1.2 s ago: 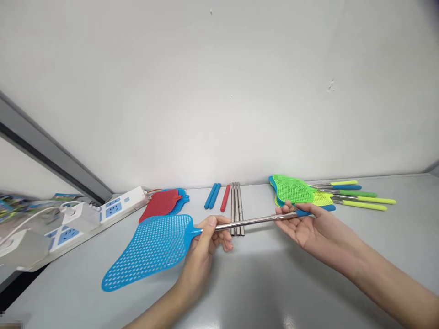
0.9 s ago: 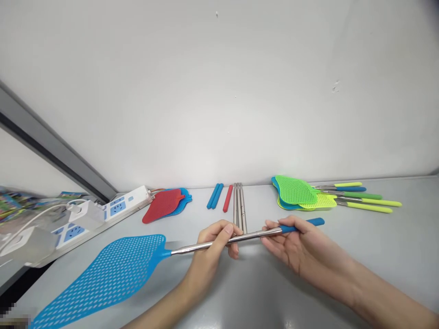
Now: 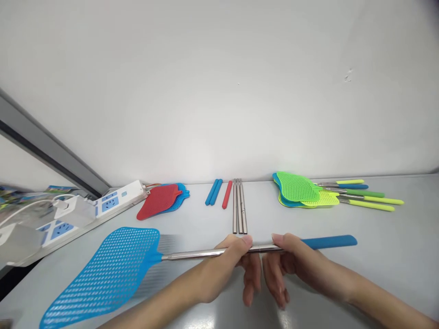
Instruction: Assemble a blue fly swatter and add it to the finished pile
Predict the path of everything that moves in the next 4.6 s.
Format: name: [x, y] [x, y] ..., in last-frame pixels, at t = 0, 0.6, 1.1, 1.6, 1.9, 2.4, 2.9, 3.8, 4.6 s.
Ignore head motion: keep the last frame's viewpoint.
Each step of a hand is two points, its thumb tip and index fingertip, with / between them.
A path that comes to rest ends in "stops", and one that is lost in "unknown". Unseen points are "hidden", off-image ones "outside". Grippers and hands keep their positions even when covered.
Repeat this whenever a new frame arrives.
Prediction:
blue fly swatter: [199, 254] [193, 271] [195, 264] [200, 237] [194, 217] [213, 204] [234, 191] [250, 200] [270, 201]
left hand: [251, 233]/[263, 295] [254, 244]/[248, 307] [257, 243]/[251, 305] [227, 214]/[239, 231] [203, 192]/[205, 211] [201, 185]/[197, 201] [211, 174]/[207, 196] [210, 183]/[221, 177] [232, 188]/[232, 206]
right hand: [279, 229]/[283, 294] [277, 240]/[286, 325] [276, 239]/[292, 321] [279, 226]/[282, 263] [274, 209]/[266, 205] [311, 187]/[314, 186] [323, 168]/[328, 174] [356, 198]/[356, 198] [414, 183]/[374, 184]

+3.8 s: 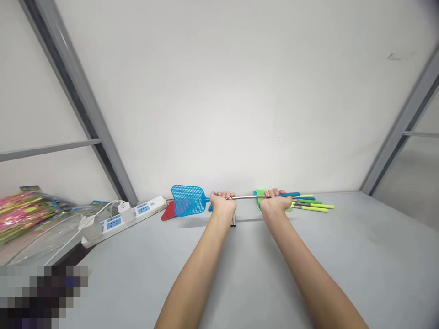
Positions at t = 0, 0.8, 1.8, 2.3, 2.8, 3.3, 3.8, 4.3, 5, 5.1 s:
blue fly swatter: [235, 197] [244, 196] [230, 192] [224, 183] [221, 187] [228, 193] [222, 178] [224, 181] [228, 192] [230, 192]
left hand: [214, 189]/[220, 185] [226, 193]/[226, 201] [218, 181]/[219, 188] [205, 168]/[210, 176] [208, 172]/[210, 186] [211, 184]/[209, 191] [220, 172]/[222, 170] [223, 175]/[228, 179] [221, 188]/[223, 187] [222, 189]/[227, 187]
right hand: [285, 194]/[283, 193] [300, 184]/[285, 185] [279, 194]/[273, 194] [275, 184]/[273, 182] [266, 182]/[268, 193] [269, 177]/[269, 191] [265, 191]/[272, 193] [264, 196]/[270, 198] [271, 183]/[269, 196] [273, 182]/[270, 194]

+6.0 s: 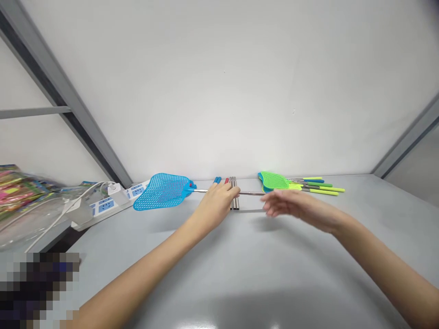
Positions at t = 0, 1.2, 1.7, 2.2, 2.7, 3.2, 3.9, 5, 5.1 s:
blue fly swatter: [221, 192] [222, 221] [227, 224] [231, 226] [231, 243] [235, 249] [243, 249] [240, 229] [238, 227]
left hand: [230, 196]/[236, 200] [240, 231]/[243, 234] [248, 238]/[252, 240] [229, 228]/[218, 234] [232, 244]/[219, 257] [239, 247]/[227, 266] [251, 244]/[241, 265] [253, 234]/[244, 233] [249, 231]/[240, 234]
right hand: [280, 192]/[264, 201] [263, 232]/[265, 246] [267, 238]/[263, 249] [287, 235]/[283, 245] [296, 242]/[291, 244] [298, 243]/[291, 244] [294, 248]/[287, 252] [296, 216]/[289, 224] [291, 213]/[286, 220]

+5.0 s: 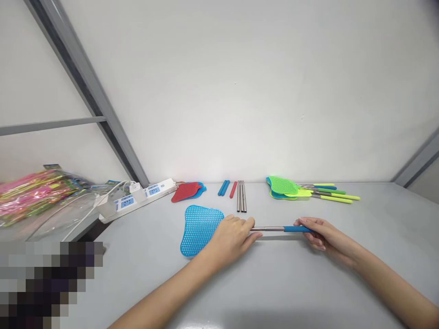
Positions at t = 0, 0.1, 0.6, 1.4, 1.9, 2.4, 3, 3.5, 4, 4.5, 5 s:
blue fly swatter: [247, 229] [245, 227] [249, 226] [270, 216] [272, 219] [268, 218] [272, 223] [269, 226] [271, 229] [275, 222] [275, 222]
left hand: [259, 234]/[250, 234] [255, 231]/[246, 234] [246, 229]/[245, 235] [232, 210]/[220, 195] [238, 217]/[241, 213] [235, 214]/[237, 210] [241, 222]/[239, 216] [240, 223]/[239, 218] [242, 226]/[242, 223] [243, 220]/[244, 217] [240, 221]/[250, 218]
right hand: [303, 220]/[297, 228] [299, 216]/[293, 224] [300, 208]/[296, 217] [322, 204]/[328, 213] [325, 205]/[324, 210] [317, 211]/[321, 207] [325, 205]/[333, 216] [324, 212]/[330, 223] [323, 213]/[328, 224] [328, 209]/[329, 211] [321, 211]/[324, 210]

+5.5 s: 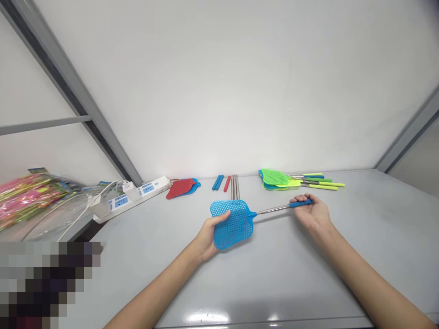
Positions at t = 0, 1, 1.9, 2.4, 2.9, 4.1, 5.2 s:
left hand: [230, 212]/[242, 208] [220, 204]/[246, 209] [220, 205]/[246, 208] [228, 210]/[235, 212] [227, 209]/[231, 216] [232, 214]/[238, 213] [230, 216]/[238, 212]

